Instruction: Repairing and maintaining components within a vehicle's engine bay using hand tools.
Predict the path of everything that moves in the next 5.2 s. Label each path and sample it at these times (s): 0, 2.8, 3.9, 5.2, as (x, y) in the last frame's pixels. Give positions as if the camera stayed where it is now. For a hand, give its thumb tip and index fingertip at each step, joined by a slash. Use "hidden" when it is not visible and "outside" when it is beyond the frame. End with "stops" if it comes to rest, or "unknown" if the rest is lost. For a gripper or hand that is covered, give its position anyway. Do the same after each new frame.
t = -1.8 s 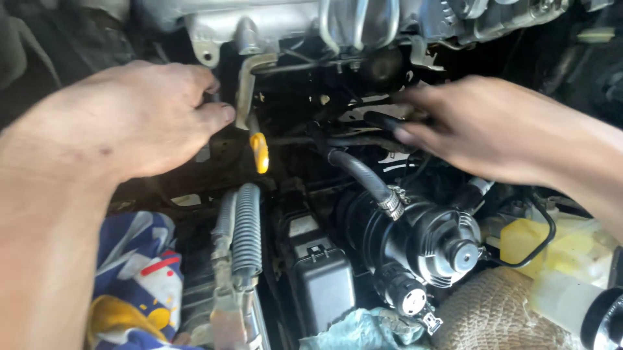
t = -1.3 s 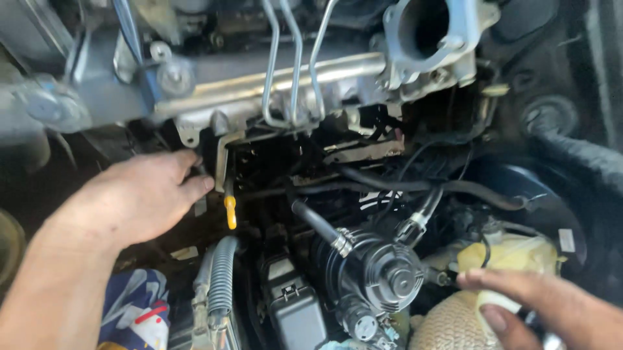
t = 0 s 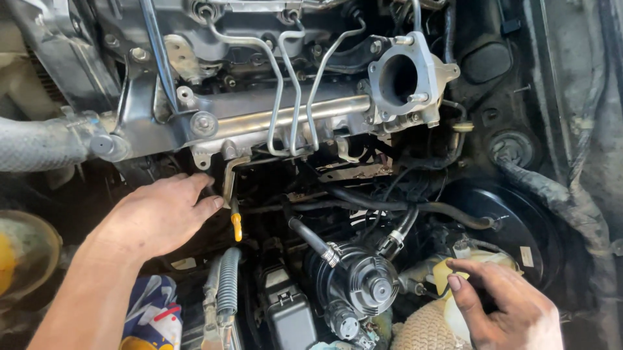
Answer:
left hand: (214, 201)/(203, 182) (189, 190)/(200, 178) (232, 205)/(230, 198) (199, 198)/(208, 187)
right hand: (452, 278)/(456, 262) (442, 252)/(437, 246) (438, 265)/(440, 257) (440, 273)/(443, 270)

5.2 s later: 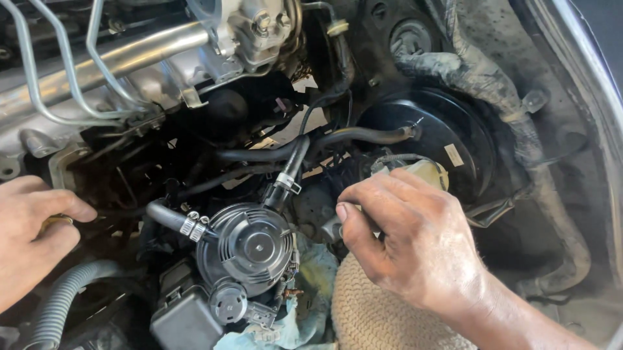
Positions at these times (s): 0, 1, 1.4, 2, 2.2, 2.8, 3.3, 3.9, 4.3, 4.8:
left hand: (68, 228)/(82, 212) (78, 230)/(96, 220) (77, 234)/(94, 220) (92, 223)/(107, 209) (122, 225)/(124, 203) (156, 217)/(161, 228) (155, 219)/(156, 230) (163, 211)/(148, 237) (163, 210)/(153, 234) (165, 213)/(148, 233)
right hand: (347, 213)/(351, 208) (345, 214)/(348, 211) (343, 214)/(349, 210) (343, 217)/(350, 213) (340, 207)/(335, 208) (280, 85)/(276, 83) (218, 115)/(236, 112) (222, 100)/(249, 112) (226, 103)/(268, 118) (253, 108)/(257, 115)

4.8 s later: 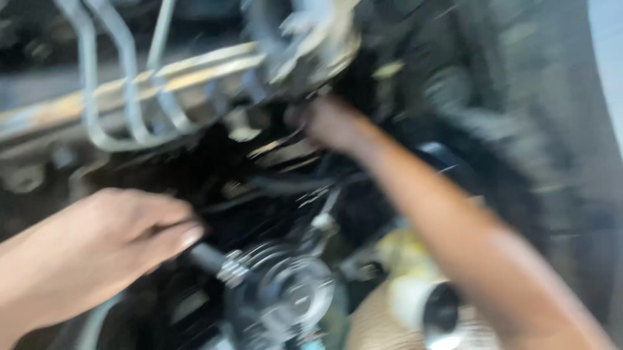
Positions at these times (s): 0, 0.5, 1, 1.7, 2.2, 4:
left hand: (200, 231)/(176, 250) (171, 224)/(161, 241) (162, 242)/(150, 249) (154, 237)/(156, 245) outside/(9, 245) unknown
right hand: (291, 113)/(291, 120) (585, 54)/(579, 31) outside outside outside unknown

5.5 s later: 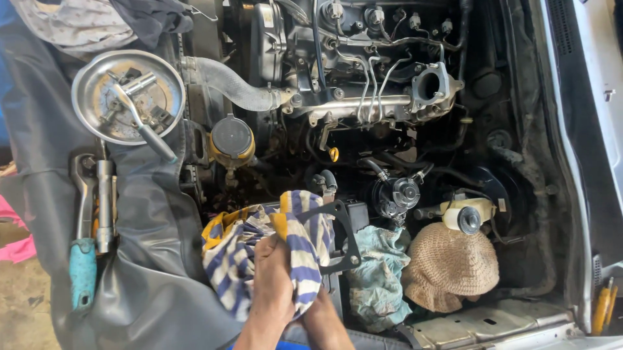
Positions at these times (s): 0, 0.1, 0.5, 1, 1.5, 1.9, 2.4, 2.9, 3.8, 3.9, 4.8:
square metal gasket: (327, 238) (327, 241) (274, 259) (277, 288) (283, 281) (289, 276) (302, 262) (314, 250) (261, 253) (274, 245) (282, 240)
blue and white striped cloth with yellow trim: (263, 251) (259, 257) (310, 260) (327, 253) (259, 260) (293, 270) (277, 260) (283, 264) (285, 275) (297, 270) (303, 275)
left hand: (290, 232)/(305, 244) (287, 236)/(304, 243) (234, 252)/(251, 258) (255, 269)/(264, 274) (252, 259)/(268, 265) (240, 252)/(255, 257) (266, 247)/(284, 268) (226, 256)/(238, 249) (238, 234)/(244, 237) (257, 232)/(266, 236) (258, 217)/(259, 215)
right hand: (300, 280)/(290, 282) (299, 277)/(293, 266) (402, 266)/(383, 247) outside/(339, 325) (291, 275)/(287, 274) (359, 259)/(340, 244) (313, 243)/(303, 240) (352, 241)/(342, 230) (333, 271)/(321, 260) (345, 273)/(328, 251) (366, 263)/(349, 252)

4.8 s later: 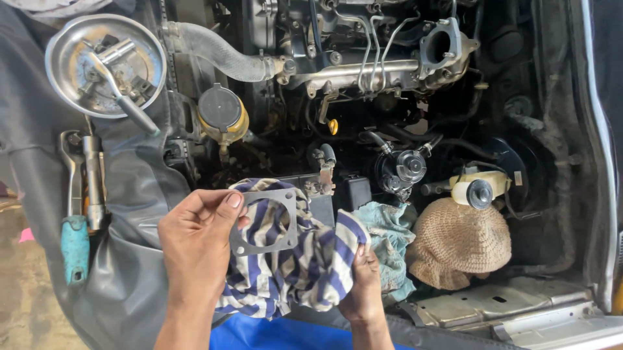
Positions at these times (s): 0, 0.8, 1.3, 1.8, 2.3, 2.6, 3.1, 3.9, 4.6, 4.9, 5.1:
square metal gasket: (265, 222) (239, 220) (304, 225) (365, 203) (358, 211) (361, 207) (430, 113) (425, 56) (425, 51) stops
blue and white striped cloth with yellow trim: (292, 258) (264, 251) (270, 238) stops
left hand: (237, 198)/(239, 196) (226, 193)/(229, 191) (282, 193)/(283, 191) (326, 237)/(329, 224) (341, 231)/(338, 228) (344, 225)/(341, 222) (378, 118)/(369, 105) (349, 102)/(345, 102) (354, 106)/(351, 105) stops
right hand: (360, 244)/(342, 234) (317, 260)/(313, 250) (346, 217)/(338, 206) (391, 238)/(389, 226) (370, 242)/(383, 234) (372, 237)/(395, 216) (449, 127)/(447, 129) (436, 60)/(442, 76) (434, 59)/(446, 60) (431, 62)/(442, 49) (438, 65)/(449, 50)

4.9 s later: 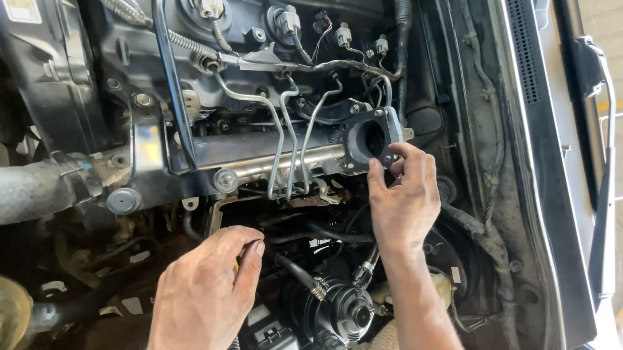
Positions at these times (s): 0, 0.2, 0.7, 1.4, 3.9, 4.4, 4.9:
square metal gasket: (371, 141) (372, 140) (372, 144) (375, 143) hidden hidden (313, 150)
left hand: (259, 245)/(255, 239) (258, 245)/(254, 238) (257, 243)/(251, 235) (258, 244)/(253, 233) (113, 263)/(140, 245) (102, 262)/(142, 247) (182, 269)/(199, 253)
right hand: (378, 162)/(394, 148) (384, 162)/(401, 147) (361, 165)/(390, 111) (369, 173)/(392, 107) unknown

